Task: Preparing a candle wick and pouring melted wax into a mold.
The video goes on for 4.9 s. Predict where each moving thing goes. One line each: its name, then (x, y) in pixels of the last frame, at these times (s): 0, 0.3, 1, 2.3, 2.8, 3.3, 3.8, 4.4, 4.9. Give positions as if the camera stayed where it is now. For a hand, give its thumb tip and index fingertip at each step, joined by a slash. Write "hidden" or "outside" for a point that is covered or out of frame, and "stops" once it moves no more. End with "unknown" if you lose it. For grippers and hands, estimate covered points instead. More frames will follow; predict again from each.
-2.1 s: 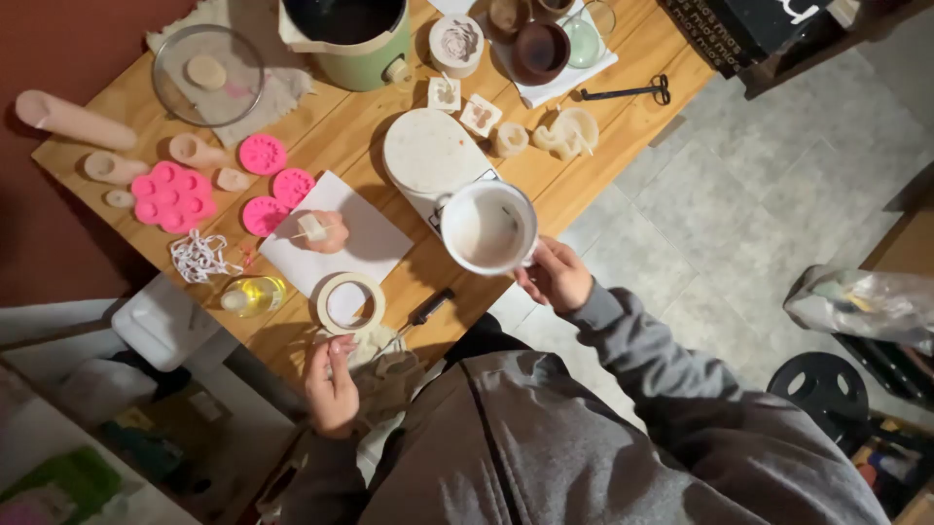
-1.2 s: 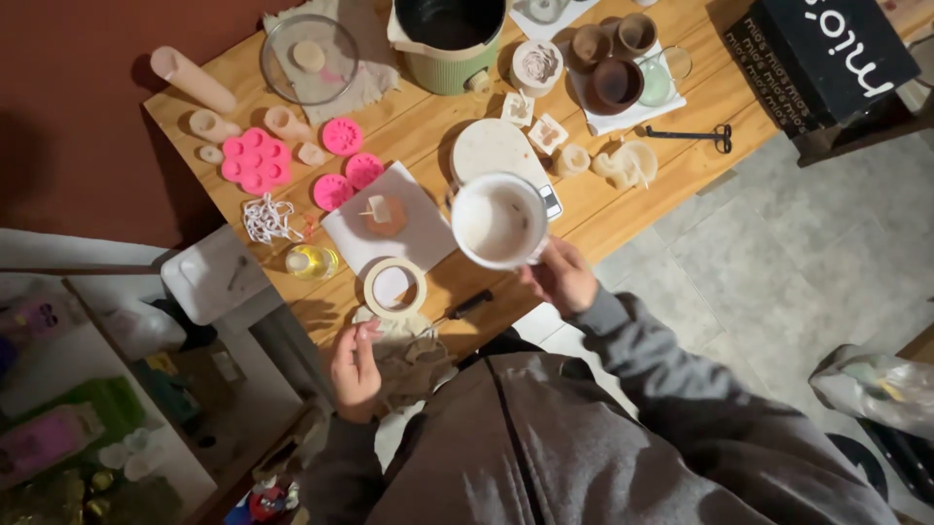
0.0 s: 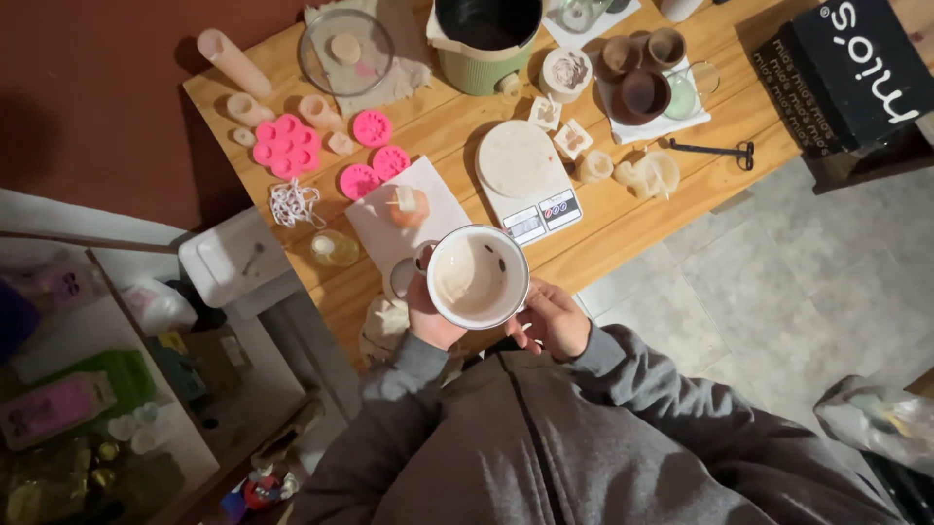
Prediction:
white enamel pot with fruit print: (476, 276) (482, 286) (481, 284) (501, 254) (482, 266) (480, 240) (544, 185) (492, 166) (429, 161)
thin wooden stick with taped wick: (403, 200) (403, 200) (403, 200) (403, 200) (403, 200) (403, 200) (403, 200) (395, 193) (370, 182)
left hand: (427, 250)/(462, 239) (427, 247)/(483, 228) (400, 224)/(475, 204) (332, 298)/(387, 278) (325, 309)/(378, 292) (337, 310)/(383, 294) (420, 242)/(402, 176) (407, 218)/(409, 218) (394, 216)/(397, 211)
right hand: (530, 284)/(513, 298) (537, 281)/(516, 304) (538, 279)/(514, 299) (555, 249)/(555, 276) (533, 265)/(535, 287) (528, 246)/(525, 267) (591, 191)/(587, 217) (537, 167)/(534, 192) (472, 159)/(469, 187)

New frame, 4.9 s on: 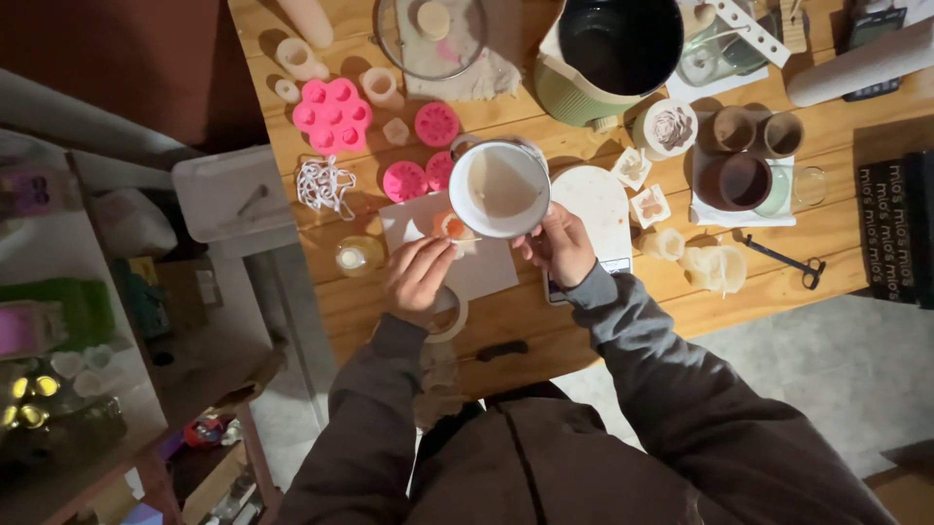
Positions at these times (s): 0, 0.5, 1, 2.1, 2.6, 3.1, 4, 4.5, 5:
right hand: (549, 201)/(535, 229) (540, 200)/(525, 223) (536, 207)/(520, 230) (530, 215)/(518, 235) (529, 217)/(516, 237) (527, 217)/(514, 237) (526, 223)/(511, 242) stops

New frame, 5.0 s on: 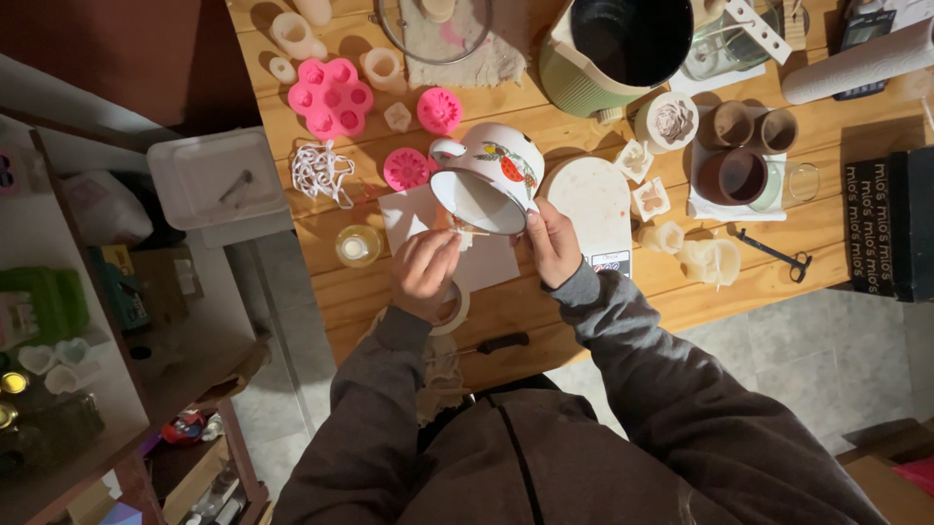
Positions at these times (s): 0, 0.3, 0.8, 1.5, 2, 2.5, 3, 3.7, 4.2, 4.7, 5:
right hand: (529, 210)/(512, 227) (530, 211)/(515, 229) (532, 214)/(518, 231) (533, 214)/(522, 232) (533, 213)/(524, 232) (533, 213)/(522, 234) (532, 214)/(523, 233) (531, 215)/(526, 238) stops

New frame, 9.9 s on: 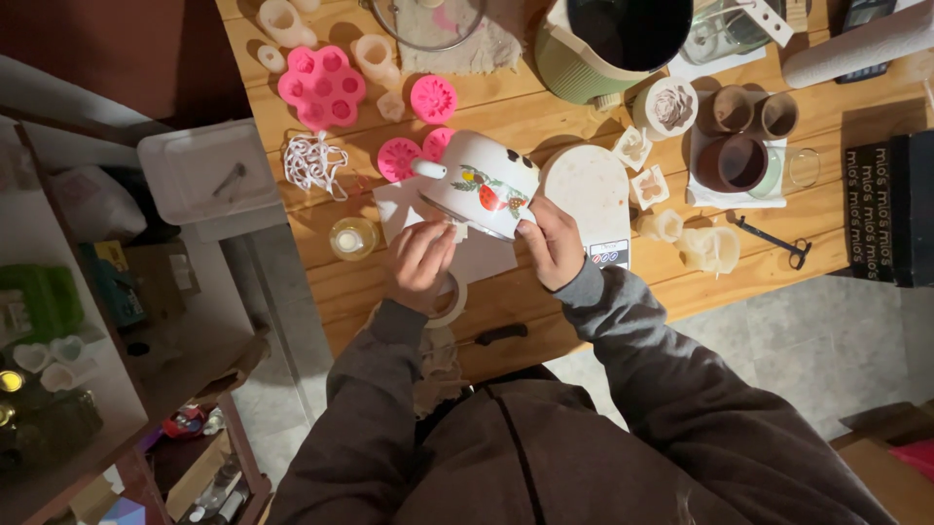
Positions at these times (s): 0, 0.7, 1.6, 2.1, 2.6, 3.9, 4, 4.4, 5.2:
white enamel pot with fruit print: (480, 184) (478, 185) (481, 185) (482, 185) (492, 161) (522, 104) stops
left hand: (453, 236)/(456, 226) (455, 233)/(457, 226) (455, 236)/(457, 227) (454, 235)/(457, 226) (454, 235)/(457, 226) (459, 231)/(458, 225) (459, 229)/(460, 224) (457, 227)/(459, 216) (486, 231)/(454, 230)
right hand: (521, 221)/(522, 236) (519, 221)/(518, 235) (521, 221)/(520, 237) (521, 218)/(519, 234) (542, 180)/(529, 210) (537, 143)/(516, 157) (537, 147)/(512, 158) (516, 196)/(511, 195) (474, 209)/(479, 204)

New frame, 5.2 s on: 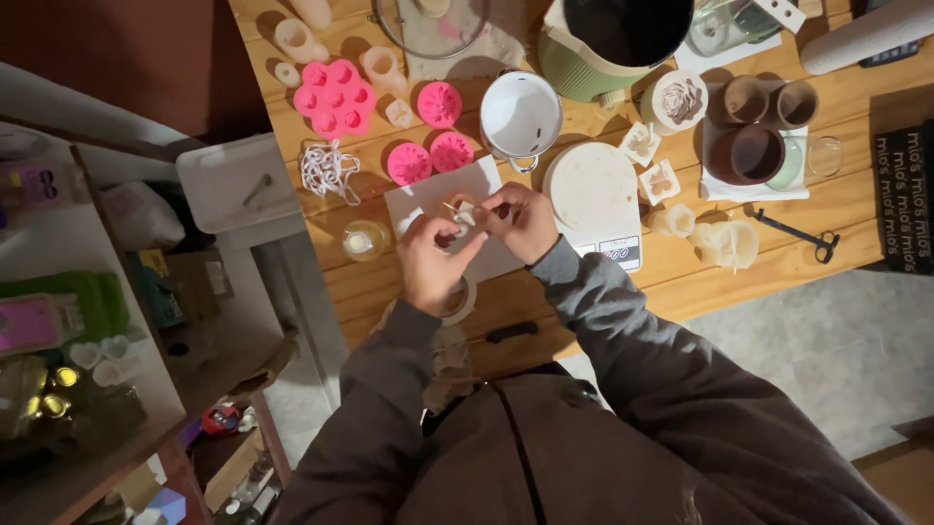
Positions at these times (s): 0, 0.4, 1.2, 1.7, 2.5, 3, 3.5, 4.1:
left hand: (487, 236)/(456, 235) (467, 224)/(449, 223) (454, 196)/(451, 178) (458, 219)/(451, 205) (451, 221)/(446, 213) (452, 223)/(445, 215) (451, 221)/(444, 213) (471, 224)/(466, 218)
right hand: (475, 214)/(481, 210) (478, 210)/(479, 207) (478, 208)/(480, 206) (475, 207)/(479, 202) (480, 264)/(481, 262) (498, 240)/(502, 234) (485, 223)/(487, 207) (482, 218)/(480, 216)

